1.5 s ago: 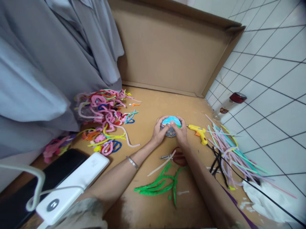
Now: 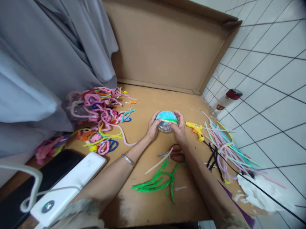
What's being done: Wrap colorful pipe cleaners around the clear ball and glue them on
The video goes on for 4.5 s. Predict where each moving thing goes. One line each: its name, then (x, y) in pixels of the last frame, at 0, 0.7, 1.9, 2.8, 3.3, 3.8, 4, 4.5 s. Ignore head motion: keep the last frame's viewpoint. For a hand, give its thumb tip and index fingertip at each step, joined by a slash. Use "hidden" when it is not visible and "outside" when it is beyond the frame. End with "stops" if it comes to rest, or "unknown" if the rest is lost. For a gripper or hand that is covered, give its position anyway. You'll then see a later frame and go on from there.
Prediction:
left hand: (161, 118)/(161, 111) (164, 120)/(164, 112) (164, 123)/(162, 111) (164, 121)/(164, 117) (161, 118)/(163, 116) (159, 116)/(162, 114) (160, 118)/(162, 113) (165, 125)/(167, 116)
right hand: (169, 122)/(174, 111) (173, 119)/(178, 110) (165, 122)/(176, 110) (160, 128)/(170, 116) (159, 128)/(167, 118) (162, 126)/(168, 114) (162, 125)/(170, 114) (165, 121)/(170, 114)

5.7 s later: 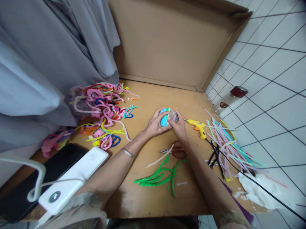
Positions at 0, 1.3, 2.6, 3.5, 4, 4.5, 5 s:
yellow hot glue gun: (198, 126) (198, 126) (198, 124) (187, 117) stops
left hand: (171, 128)/(170, 113) (170, 126)/(169, 113) (166, 121)/(162, 108) (171, 123)/(166, 109) stops
right hand: (168, 118)/(173, 111) (165, 120)/(173, 110) (195, 127)/(201, 129) (184, 120)/(191, 117) stops

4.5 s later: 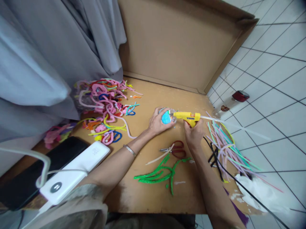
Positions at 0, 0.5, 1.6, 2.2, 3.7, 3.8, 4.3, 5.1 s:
yellow hot glue gun: (189, 118) (189, 118) (188, 118) (190, 118) (195, 118) (195, 119) (193, 125) (201, 130)
left hand: (173, 123)/(169, 109) (173, 124)/(169, 109) (173, 124)/(170, 109) (172, 124)/(170, 110) (172, 124)/(169, 110) (172, 125)/(170, 110) (171, 129)/(173, 115) (166, 125)/(163, 110)
right hand: (185, 121)/(193, 118) (186, 122)/(192, 120) (185, 122)/(191, 120) (186, 122)/(193, 119) (191, 120)/(198, 120) (191, 122)/(198, 121) (192, 125)/(200, 125) (175, 124)/(173, 121)

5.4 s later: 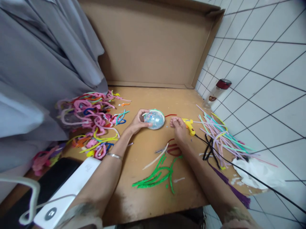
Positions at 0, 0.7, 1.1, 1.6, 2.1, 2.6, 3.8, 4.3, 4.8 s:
clear ball wrapped with blue, green and cream pipe cleaners: (154, 120) (160, 123) (164, 126) (168, 127) (169, 128) (168, 129) (167, 129) stops
left hand: (152, 126)/(147, 113) (157, 133)/(158, 117) (163, 137)/(165, 122) (167, 139)/(171, 118) (170, 141)/(175, 117) (165, 133)/(173, 117) (165, 126)/(168, 118) stops
right hand: (173, 118)/(171, 120) (168, 119)/(171, 123) (168, 120)/(172, 117) (167, 122)/(171, 117) (168, 124)/(171, 117) (168, 124)/(172, 117) (167, 124)/(171, 118) stops

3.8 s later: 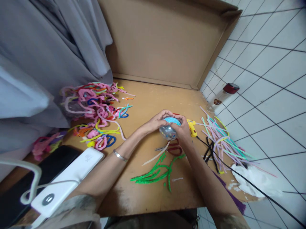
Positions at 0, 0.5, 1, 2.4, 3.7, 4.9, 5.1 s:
clear ball wrapped with blue, green and cream pipe cleaners: (170, 128) (169, 128) (168, 129) (162, 119) stops
left hand: (169, 125)/(172, 117) (166, 126)/(171, 117) (167, 126)/(171, 118) (158, 120)/(160, 110) stops
right hand: (170, 123)/(175, 117) (170, 123)/(175, 117) (169, 124)/(174, 118) (166, 105)/(167, 102) (159, 118)/(165, 106) (160, 117)/(167, 109) (160, 117)/(167, 109)

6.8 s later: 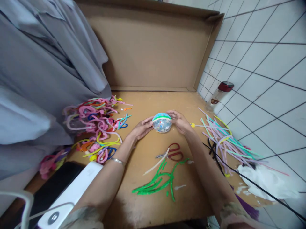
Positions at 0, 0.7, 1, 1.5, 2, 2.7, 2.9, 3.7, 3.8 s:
right hand: (170, 122)/(167, 113) (158, 122)/(165, 113) (160, 121)/(167, 113) (160, 121)/(166, 113) (160, 121)/(167, 113) (160, 121)/(167, 113) (160, 121)/(167, 113) (168, 110)/(165, 114) (168, 110)/(165, 113)

